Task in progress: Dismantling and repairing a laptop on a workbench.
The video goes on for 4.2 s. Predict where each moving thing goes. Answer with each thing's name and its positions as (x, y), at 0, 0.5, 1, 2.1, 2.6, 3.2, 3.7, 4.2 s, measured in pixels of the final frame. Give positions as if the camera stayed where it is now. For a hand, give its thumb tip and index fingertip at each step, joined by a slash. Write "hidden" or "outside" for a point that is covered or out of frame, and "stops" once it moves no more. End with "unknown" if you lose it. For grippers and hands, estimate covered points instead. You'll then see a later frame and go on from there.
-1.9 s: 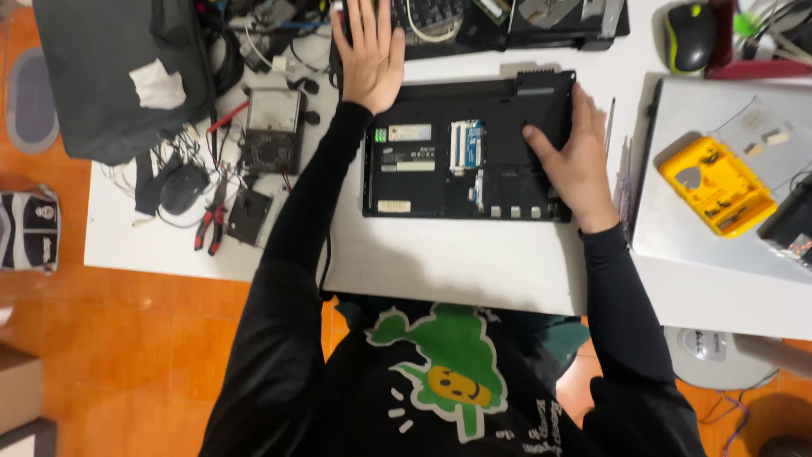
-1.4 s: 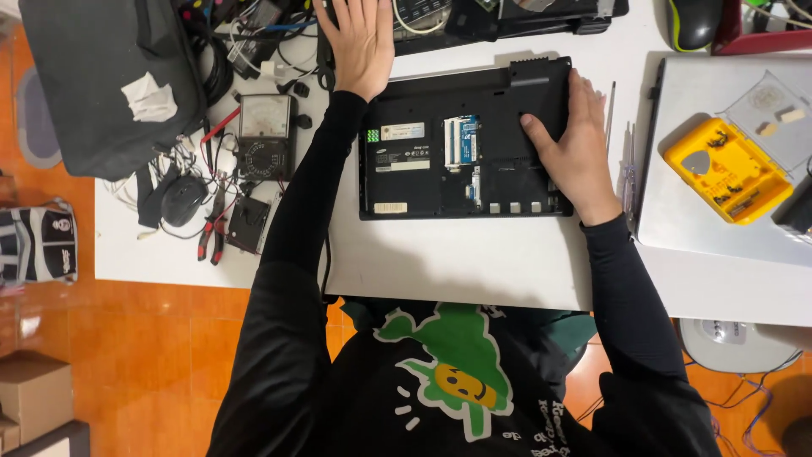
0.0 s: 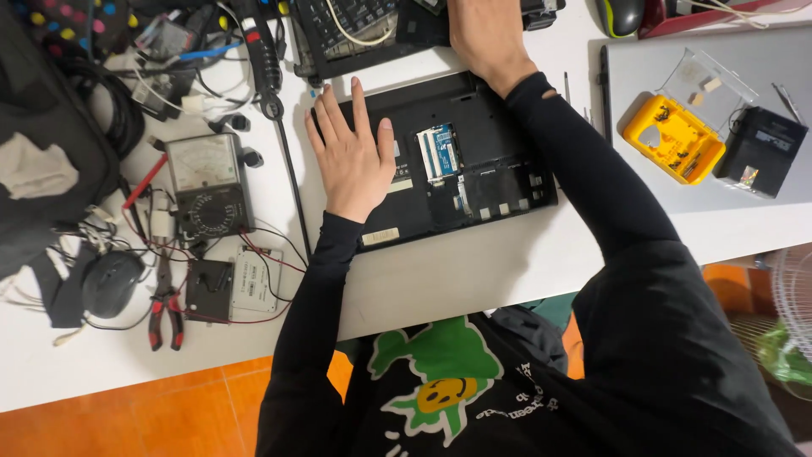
black Samsung laptop: (438, 159) (438, 154) (438, 156) (428, 151) (427, 148) (429, 149) (422, 156) (426, 140)
left hand: (385, 123)/(353, 81) (384, 119)/(348, 75) (386, 120)/(351, 78) (408, 174)/(370, 130) (405, 171)/(372, 130) (383, 167)/(363, 132) (353, 152)/(342, 125) (320, 95)/(302, 90)

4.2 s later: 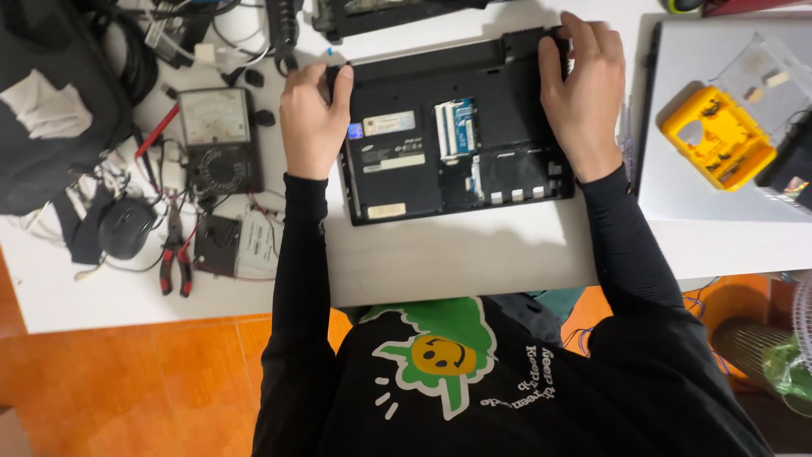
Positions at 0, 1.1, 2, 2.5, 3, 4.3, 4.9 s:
black Samsung laptop: (454, 129) (463, 131) (462, 129) (467, 128) (477, 138) (477, 132) (470, 117)
left hand: (346, 75)/(328, 68) (314, 96)/(313, 78) (289, 144)/(274, 100) (272, 132)/(286, 95) (283, 143)/(308, 107) (380, 151)/(331, 115) (368, 146)/(311, 105)
right hand: (544, 56)/(550, 41) (563, 73)/(600, 46) (565, 122)/(642, 75) (648, 111)/(642, 72) (655, 127)/(662, 77) (624, 119)/(668, 71) (554, 115)/(651, 41)

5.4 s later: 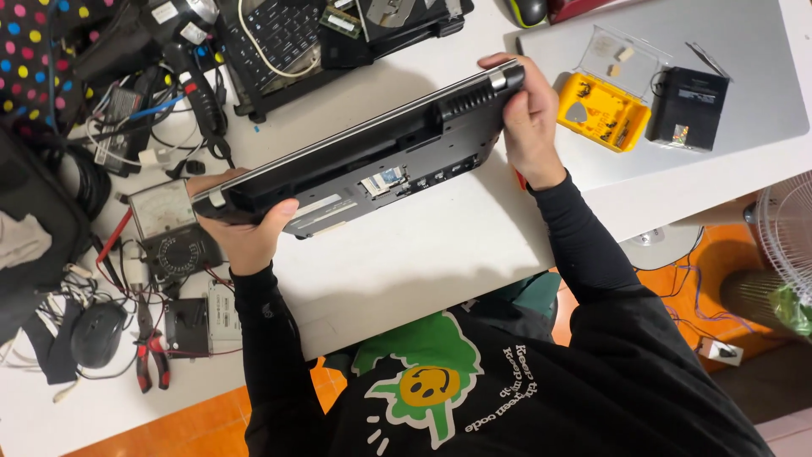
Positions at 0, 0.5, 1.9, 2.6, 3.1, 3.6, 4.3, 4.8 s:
left hand: (291, 202)/(238, 183) (286, 204)/(235, 180) (277, 154)/(268, 126) (322, 172)/(275, 148) (316, 167)/(275, 155) (292, 158)/(259, 156) (267, 160)/(254, 148) (283, 164)/(263, 140)
right hand: (519, 101)/(490, 66) (506, 105)/(483, 77) (472, 66)/(460, 41) (453, 77)/(447, 54) (437, 92)/(448, 70) (433, 96)/(451, 63) (440, 95)/(453, 67) (442, 101)/(454, 62)

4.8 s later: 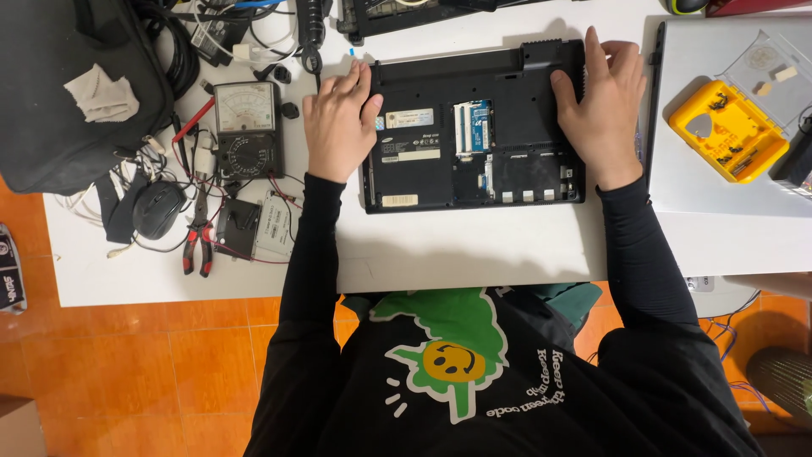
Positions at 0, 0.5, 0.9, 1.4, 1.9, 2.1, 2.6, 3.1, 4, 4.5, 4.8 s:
black Samsung laptop: (472, 129) (477, 128) (478, 135) (489, 142) (496, 138) (501, 136) (497, 130) (491, 129) (482, 145) (504, 133) (510, 132)
left hand: (375, 98)/(363, 67) (382, 88)/(359, 70) (347, 92)/(354, 64) (320, 140)/(355, 113) (331, 144)/(348, 114) (367, 148)/(357, 111) (381, 151)/(366, 93) (379, 140)/(371, 114) (381, 124)/(382, 105) (407, 150)/(375, 104) (407, 146)/(375, 104)
right hand: (563, 80)/(593, 40) (558, 74)/(585, 61) (613, 60)/(621, 36) (689, 129)/(692, 94) (693, 131)/(697, 102) (696, 131)/(702, 97) (654, 127)/(688, 85) (650, 110)/(670, 75) (629, 76)/(623, 69) (636, 128)/(693, 65) (612, 130)/(698, 73)

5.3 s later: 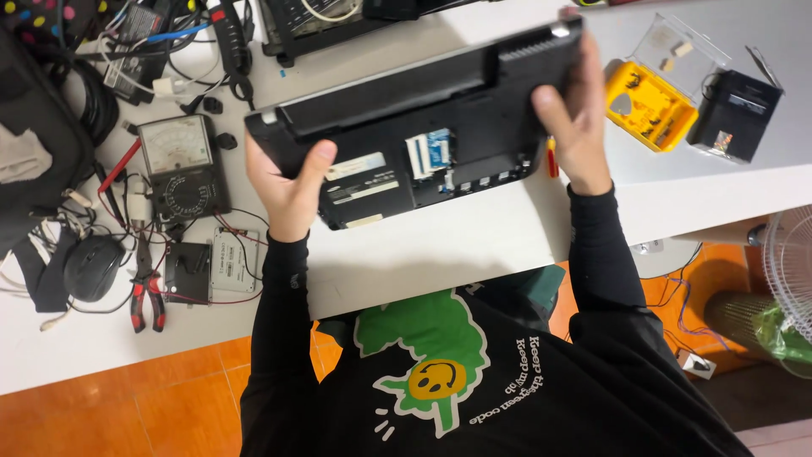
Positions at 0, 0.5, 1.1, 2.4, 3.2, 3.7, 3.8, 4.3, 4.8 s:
black Samsung laptop: (422, 131) (399, 122) (396, 123) (405, 122) (401, 121) (406, 110) (408, 113) stops
left hand: (328, 147)/(291, 117) (310, 114)/(270, 89) (298, 112)/(275, 91) (357, 117)/(334, 77) (424, 199)/(388, 141) (421, 198)/(373, 140) (423, 207)/(375, 162) (397, 196)/(397, 178) (443, 184)/(469, 136)
right hand: (540, 100)/(578, 27) (492, 80)/(515, 26) (485, 89)/(517, 31) (504, 96)/(485, 57) (517, 169)/(524, 146) (508, 183)/(519, 154) (511, 186)/(524, 155) (524, 193)/(529, 175) (471, 168)/(452, 95)

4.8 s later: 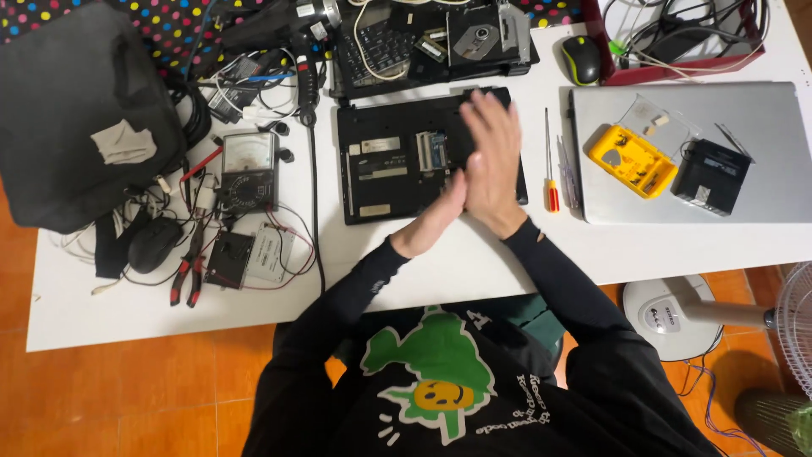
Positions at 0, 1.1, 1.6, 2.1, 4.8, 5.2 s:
laptop optical disc drive: (486, 36) (496, 25) (518, 17) (429, 84) hidden hidden
left hand: (456, 177)/(479, 152) (343, 124)/(349, 105) (345, 127)/(349, 103) (387, 125)/(382, 92) (291, 90)/(297, 87) (283, 125)/(281, 121)
right hand: (477, 151)/(466, 106) (529, 29)/(539, 24) (560, 6)/(558, 5) (473, 85)/(460, 80) unknown

